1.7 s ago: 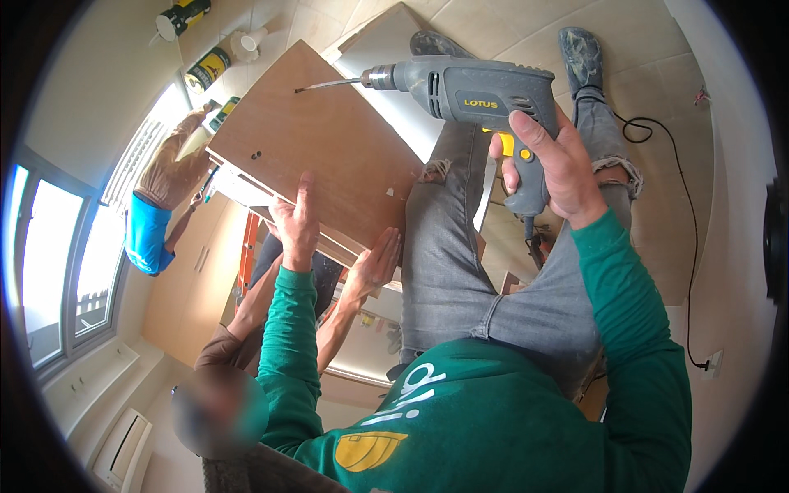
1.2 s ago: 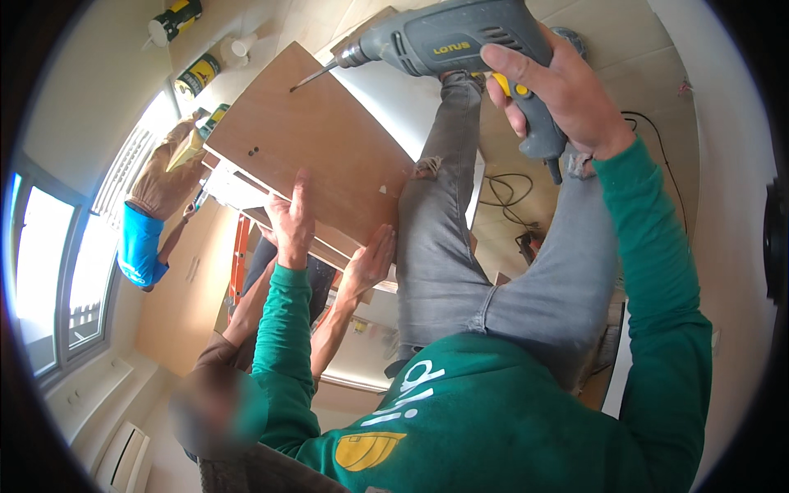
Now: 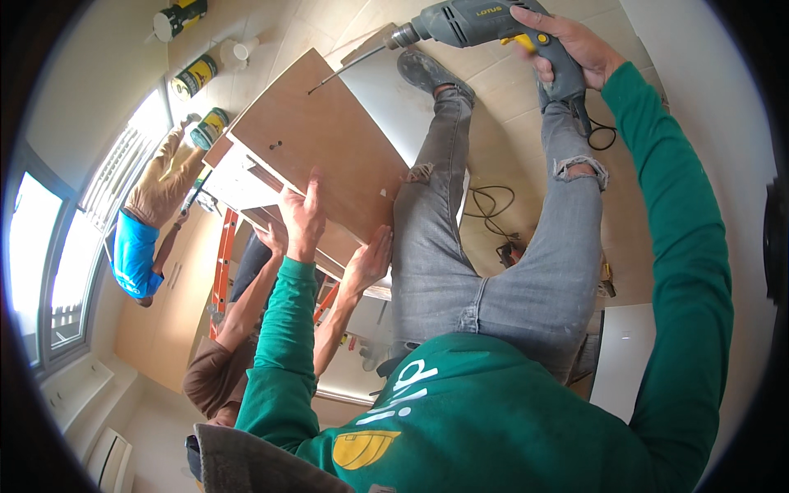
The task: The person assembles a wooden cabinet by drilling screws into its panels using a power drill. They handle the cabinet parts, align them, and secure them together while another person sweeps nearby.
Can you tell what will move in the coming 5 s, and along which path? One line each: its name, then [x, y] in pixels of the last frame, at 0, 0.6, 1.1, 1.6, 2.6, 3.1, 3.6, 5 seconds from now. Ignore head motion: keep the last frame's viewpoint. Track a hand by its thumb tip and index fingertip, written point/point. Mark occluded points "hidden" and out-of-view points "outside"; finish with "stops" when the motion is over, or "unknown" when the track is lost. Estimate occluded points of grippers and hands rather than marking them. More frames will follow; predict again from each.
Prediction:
gray corded power drill: [493, 22] [523, 39] [579, 80] [607, 91] [557, 25] [591, 21] [547, 26] [581, 159]
loose plywood panel: [320, 145] [323, 149] [316, 191] [238, 282] [262, 357] [262, 357] [262, 357] hidden
small dark screw: hidden hidden hidden [360, 12] [360, 12] [431, 84] [491, 165] hidden
left hand: [317, 171]/[316, 167] [317, 174]/[318, 169] [305, 230]/[306, 221] [252, 339]/[249, 329] [425, 50]/[412, 51] [398, 4]/[402, 12] [501, 149]/[505, 148] [488, 239]/[492, 223]
right hand: [516, 10]/[522, 43] [566, 41]/[546, 60] [618, 86]/[597, 100] [625, 92]/[615, 95] [578, 64]/[586, 12] [622, 86]/[607, 31] [565, 36]/outside [592, 181]/[588, 136]

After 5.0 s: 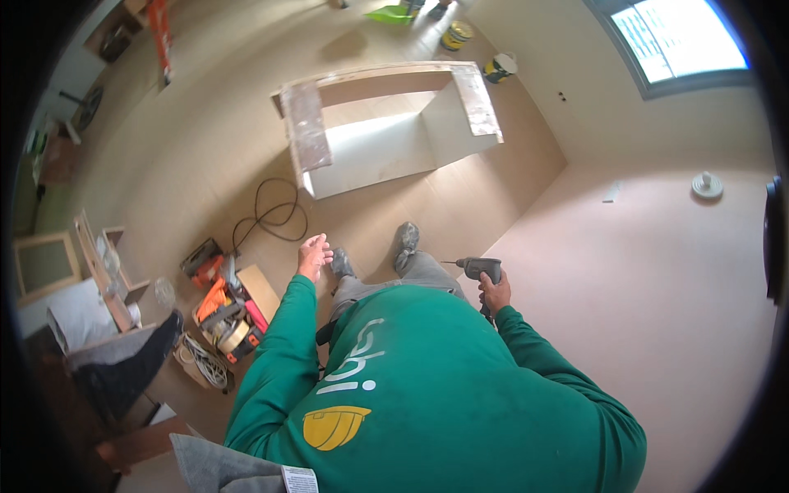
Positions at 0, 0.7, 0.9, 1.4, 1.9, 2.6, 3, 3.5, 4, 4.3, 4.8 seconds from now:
gray corded power drill: [482, 269] [524, 247] [529, 244] [526, 219] [525, 194] [518, 204] [517, 197] [512, 198] [514, 207] [513, 197] [497, 186]
wooden cabinet with white interior: [385, 126] [388, 124] [400, 117] [414, 123] [373, 161] [353, 178] [377, 162] [429, 129] [446, 118] [425, 117] [387, 131]
left hand: [324, 234]/[324, 236] [440, 106]/[431, 125] [447, 104]/[441, 125] [438, 126]/[427, 147] [404, 211]/[385, 236] [348, 168]/[316, 180] [366, 168]/[328, 169] [403, 142]/[369, 130] [418, 124]/[390, 113] [369, 92]/[345, 91] [322, 78]/[299, 86]
right hand: [483, 275]/[491, 267] [528, 251]/[531, 251] [533, 247]/[535, 248] [530, 221]/[530, 221] [530, 196]/[530, 195] [523, 205]/[524, 203] [521, 199]/[522, 196] [515, 200]/[516, 197] [518, 208]/[519, 206] [516, 200]/[519, 199] [505, 189]/[506, 191]

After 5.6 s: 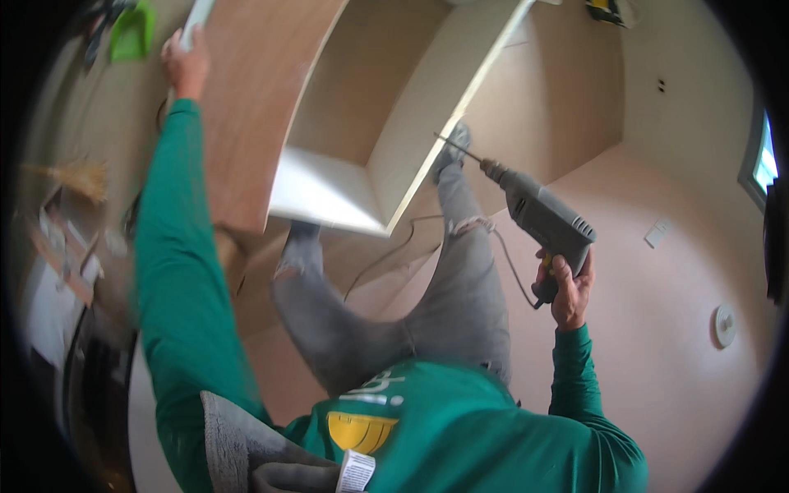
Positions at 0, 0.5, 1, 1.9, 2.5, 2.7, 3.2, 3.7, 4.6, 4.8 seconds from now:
gray corded power drill: [546, 219] [327, 288] [318, 285] [286, 262] [294, 265] [273, 298] [294, 333] [245, 301] [210, 270] [205, 268]
wooden cabinet with white interior: [345, 111] [314, 96] stops
left hand: [202, 26]/[182, 30] [291, 251]/[325, 246] [285, 241]/[310, 239] [264, 232]/[281, 221] [268, 223]/[290, 218] [281, 194]/[306, 187] [293, 175]/[305, 180] [212, 260]/[215, 252] [184, 224]/[207, 221] [183, 223]/[201, 221]
right hand: [557, 257]/[562, 236] [355, 325]/[359, 278] [324, 324]/[321, 286] [292, 307]/[275, 264] [289, 321]/[279, 275] [291, 327]/[278, 279] [317, 363]/[307, 320] [272, 334]/[256, 286] [212, 314]/[196, 268] [208, 311]/[190, 264]

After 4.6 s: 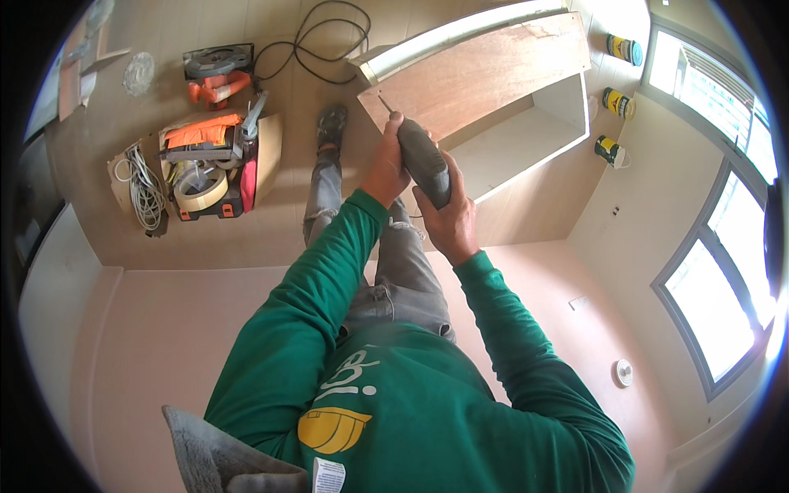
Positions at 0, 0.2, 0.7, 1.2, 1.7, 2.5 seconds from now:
gray corded power drill: [423, 160] [419, 155] [419, 129] [430, 127] [435, 134] [495, 213]
left hand: [400, 113]/[421, 128] [396, 111]/[417, 124] [403, 107]/[408, 104] [404, 102]/[414, 102] [400, 96]/[424, 105] [296, 141]/[305, 137]
right hand: [420, 190]/[445, 152] [416, 186]/[441, 146] [415, 156]/[439, 116] [425, 150]/[450, 111] [433, 159]/[455, 117] [497, 241]/[509, 226]

